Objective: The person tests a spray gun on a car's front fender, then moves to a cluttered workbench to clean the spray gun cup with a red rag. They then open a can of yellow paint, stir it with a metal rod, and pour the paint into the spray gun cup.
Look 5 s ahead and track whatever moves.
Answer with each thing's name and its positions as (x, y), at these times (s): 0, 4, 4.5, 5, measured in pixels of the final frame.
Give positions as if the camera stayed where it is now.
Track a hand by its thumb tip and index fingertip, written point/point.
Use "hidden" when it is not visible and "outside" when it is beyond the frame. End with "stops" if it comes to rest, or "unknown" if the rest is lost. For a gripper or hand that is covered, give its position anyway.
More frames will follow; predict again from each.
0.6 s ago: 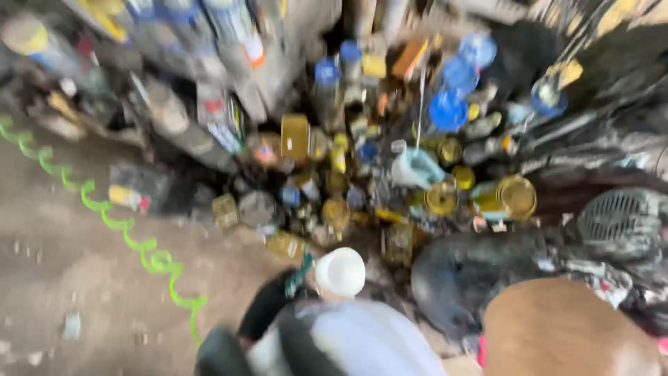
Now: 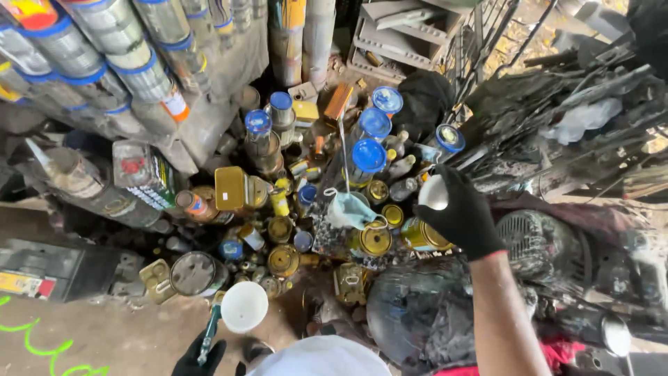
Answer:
green spray gun with white cup: (228, 311) hidden hidden (316, 346)
round white cup lid: (433, 193) (383, 144) stops
red rag: (553, 355) (481, 354) outside outside
right hand: (417, 208)/(438, 164) outside unknown

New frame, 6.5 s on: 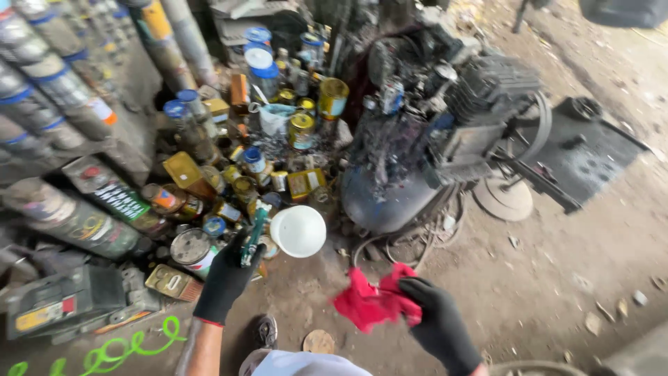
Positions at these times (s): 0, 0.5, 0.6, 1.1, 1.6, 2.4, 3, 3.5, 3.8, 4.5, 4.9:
green spray gun with white cup: (273, 232) (287, 246) (286, 253) (285, 256) (253, 254) (231, 282) (207, 274) (168, 282) (185, 277) (249, 259) (243, 252)
red rag: (376, 299) (348, 269) (324, 268) (302, 300) (312, 273) (249, 345) (274, 250) (255, 300) (286, 268) (298, 253) (278, 253)
left hand: (264, 250)/(255, 234) (277, 264)/(264, 242) (276, 270)/(264, 248) (260, 263)/(251, 233) (246, 271)/(215, 241) (240, 263)/(237, 246) (232, 268)/(229, 254) (178, 272)/(198, 254) (180, 264)/(212, 248) (247, 239)/(272, 231) (256, 230)/(276, 225)
right hand: (407, 313)/(397, 288) (362, 281)/(369, 250) (326, 308)/(332, 265) (303, 294)/(301, 270) (294, 279)/(299, 263) (269, 333)/(254, 287) (255, 322)/(220, 288) (284, 301)/(270, 274) (292, 264)/(289, 242) (286, 302)/(278, 279) (287, 264)/(284, 252)

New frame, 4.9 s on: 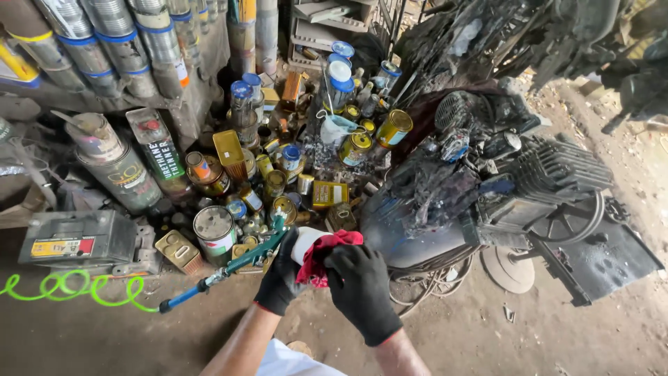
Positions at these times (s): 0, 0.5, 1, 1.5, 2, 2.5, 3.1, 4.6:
green spray gun with white cup: (277, 242) (273, 217) (266, 212) (250, 220) (255, 188) (387, 174) (466, 128) (446, 134)
red rag: (324, 256) (328, 234) (338, 237) (348, 240) (358, 244) (450, 194) (509, 132) (452, 144)
left hand: (295, 225)/(313, 225) (298, 207)/(312, 210) (287, 222)/(294, 214) (268, 230)/(274, 217) (254, 187)/(273, 186) (362, 191)/(375, 192) (367, 184)/(362, 171) (364, 171)/(365, 171)
right hand: (330, 269)/(330, 256) (345, 241)/(349, 233) (273, 250)/(275, 212) (274, 217)/(270, 207) (384, 241)/(382, 233) (391, 204)/(413, 159) (480, 137)/(502, 109) (454, 123)/(483, 109)

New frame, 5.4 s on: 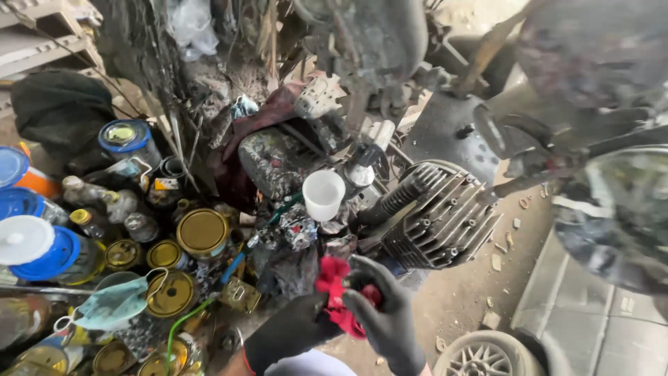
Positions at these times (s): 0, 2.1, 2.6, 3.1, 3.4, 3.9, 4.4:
red rag: (340, 296) hidden hidden (420, 198) stops
light blue face mask: (113, 304) (125, 322) (61, 335) outside (117, 367) (175, 332) (206, 343)
left hand: (344, 329)/(346, 301) (141, 336)/(132, 326) (64, 359)/(63, 359) outside outside (146, 350)/(153, 339) (166, 350)/(181, 318)

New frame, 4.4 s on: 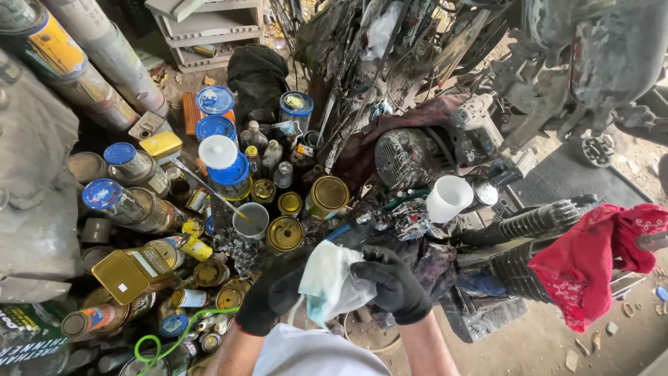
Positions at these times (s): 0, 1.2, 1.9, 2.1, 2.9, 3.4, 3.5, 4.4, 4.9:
light blue face mask: (334, 280) (328, 288) (343, 275) (345, 281) (344, 282) (356, 286) (376, 289) (428, 286) (421, 285)
left hand: (296, 266)/(310, 248) (305, 279)/(311, 231) (312, 270)/(322, 259) (310, 262)/(320, 256) (315, 257)/(317, 258) (347, 259)/(349, 257) (365, 260)/(363, 261) (427, 267)/(423, 256) (418, 259)/(415, 250)
right hand: (351, 287)/(352, 268) (356, 289)/(361, 276) (363, 286)/(358, 273) (361, 293)/(356, 277) (375, 273)/(356, 258) (386, 283)/(379, 275) (418, 296)/(413, 284) (418, 308)/(441, 296) (419, 311)/(447, 300)

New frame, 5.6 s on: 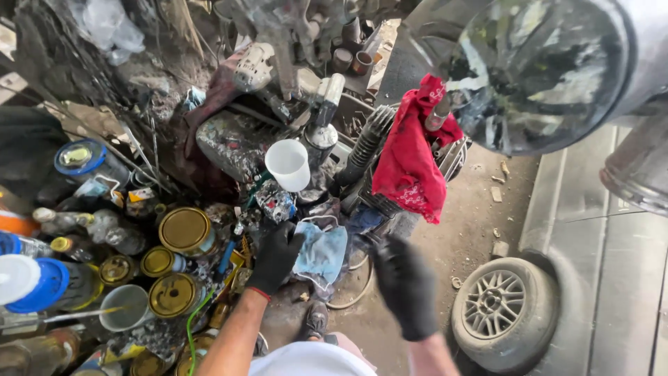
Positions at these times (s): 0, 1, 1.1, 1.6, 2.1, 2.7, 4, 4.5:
red rag: (412, 151) (338, 222) (324, 231) (342, 237) (324, 239) (424, 205) (410, 151) (406, 137)
light blue face mask: (319, 253) (302, 228) (297, 231) (301, 251) (291, 256) (272, 261) (279, 276) (278, 263)
left hand: (303, 235)/(299, 234) (302, 231)/(297, 231) (298, 232)/(295, 229) (293, 232)/(289, 233) (284, 237)/(283, 234) (252, 237)/(256, 239) (242, 261)/(248, 246) (250, 265)/(241, 243)
right hand: (369, 249)/(386, 233) (314, 249)/(315, 241) (311, 248)/(310, 238) (354, 245)/(352, 234) (322, 246)/(320, 238) (443, 177)/(453, 168) (421, 107)/(418, 93) (397, 78)/(398, 71)

